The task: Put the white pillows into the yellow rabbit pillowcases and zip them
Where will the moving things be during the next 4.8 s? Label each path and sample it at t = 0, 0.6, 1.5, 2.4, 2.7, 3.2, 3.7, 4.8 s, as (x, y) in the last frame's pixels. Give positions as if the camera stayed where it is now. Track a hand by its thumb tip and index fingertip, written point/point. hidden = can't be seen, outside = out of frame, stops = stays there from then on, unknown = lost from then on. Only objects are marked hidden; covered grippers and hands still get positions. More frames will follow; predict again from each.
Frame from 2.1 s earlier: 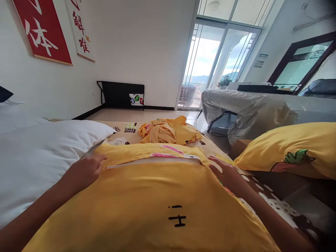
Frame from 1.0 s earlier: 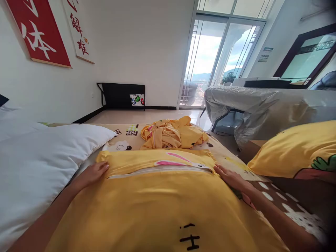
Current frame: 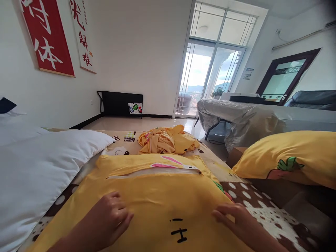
pillow in yellow rabbit pillowcase: (153, 213) (154, 197) (154, 197) (159, 195) (161, 194) stops
left hand: (133, 213)/(125, 227) (190, 174)/(190, 169) (180, 166)/(184, 167) (200, 179)/(203, 179) (200, 172)/(202, 172) (195, 167)/(193, 171) (194, 169)/(191, 170) (202, 171)/(199, 171)

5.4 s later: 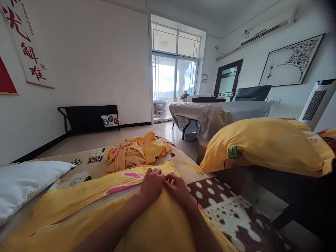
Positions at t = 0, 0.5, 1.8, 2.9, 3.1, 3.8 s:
pillow in yellow rabbit pillowcase: (121, 227) (121, 229) (118, 236) (110, 247) (112, 244) outside
left hand: (162, 179)/(162, 182) (165, 182)/(165, 183) (164, 183)/(166, 180) (155, 179)/(155, 180) (154, 179)/(153, 180) (153, 178)/(151, 174)
right hand: (164, 180)/(163, 183) (166, 180)/(164, 182) (166, 177)/(164, 181) (159, 183)/(155, 179) (159, 182)/(155, 181) (161, 180)/(159, 183)

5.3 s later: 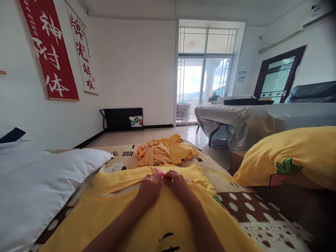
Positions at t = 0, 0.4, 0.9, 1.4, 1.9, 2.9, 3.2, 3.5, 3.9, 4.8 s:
pillow in yellow rabbit pillowcase: (150, 224) (148, 223) (144, 226) (140, 222) (139, 228) (139, 226) (132, 228) (129, 230) (134, 228) (135, 227)
left hand: (159, 178)/(161, 182) (156, 174)/(156, 177) (138, 178)/(138, 182) (137, 184)/(140, 187) (136, 183)/(138, 186) (120, 182)/(120, 188) (113, 184)/(114, 189) (112, 184)/(115, 189) (115, 189)/(115, 193) (100, 188)/(102, 191)
right hand: (167, 180)/(164, 181) (169, 177)/(167, 181) (166, 177)/(164, 180) (144, 178)/(142, 181) (145, 180)/(140, 184) (144, 183)/(141, 185) (141, 184)/(135, 185) (121, 184)/(116, 188) (121, 190)/(115, 191) (120, 188)/(113, 187)

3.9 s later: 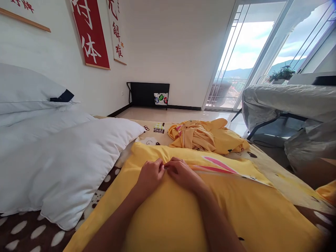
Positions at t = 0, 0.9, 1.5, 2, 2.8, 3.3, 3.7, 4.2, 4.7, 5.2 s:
left hand: (163, 166)/(163, 170) (148, 161)/(149, 164) (146, 163)/(146, 163) (147, 163)/(146, 165) (145, 164)/(143, 169) (145, 168)/(144, 171) (148, 166)/(145, 170) (146, 167)/(145, 171) (147, 165)/(146, 169) (147, 168)/(146, 172)

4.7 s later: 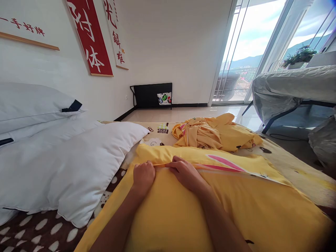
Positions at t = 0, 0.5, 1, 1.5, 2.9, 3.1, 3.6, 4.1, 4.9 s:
left hand: (150, 166)/(150, 170) (150, 169)/(150, 173) (151, 167)/(150, 169) (150, 167)/(149, 170) (147, 164)/(151, 165) (147, 163)/(151, 164) (144, 160)/(146, 161) (144, 164)/(145, 167) (149, 175)/(147, 179)
right hand: (171, 168)/(163, 167) (171, 168)/(164, 169) (171, 168)/(164, 169) (171, 169)/(163, 168) (171, 170)/(162, 169) (175, 169)/(166, 164) (179, 164)/(178, 166) (223, 175)/(225, 178) (283, 190)/(275, 190)

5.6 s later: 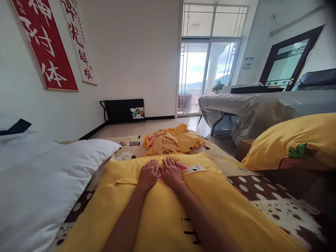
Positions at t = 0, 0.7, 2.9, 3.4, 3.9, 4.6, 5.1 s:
pillow in yellow rabbit pillowcase: (163, 211) (162, 210) (166, 210) (165, 204) (167, 217) (169, 223) (169, 223)
left hand: (157, 170)/(158, 163) (114, 184)/(114, 177) (77, 236)/(76, 238) (66, 245)/outside (90, 232)/(90, 211) (117, 233)/(116, 209) outside/(137, 232)
right hand: (161, 169)/(163, 161) (196, 169)/(196, 163) (280, 214)/(275, 216) unknown

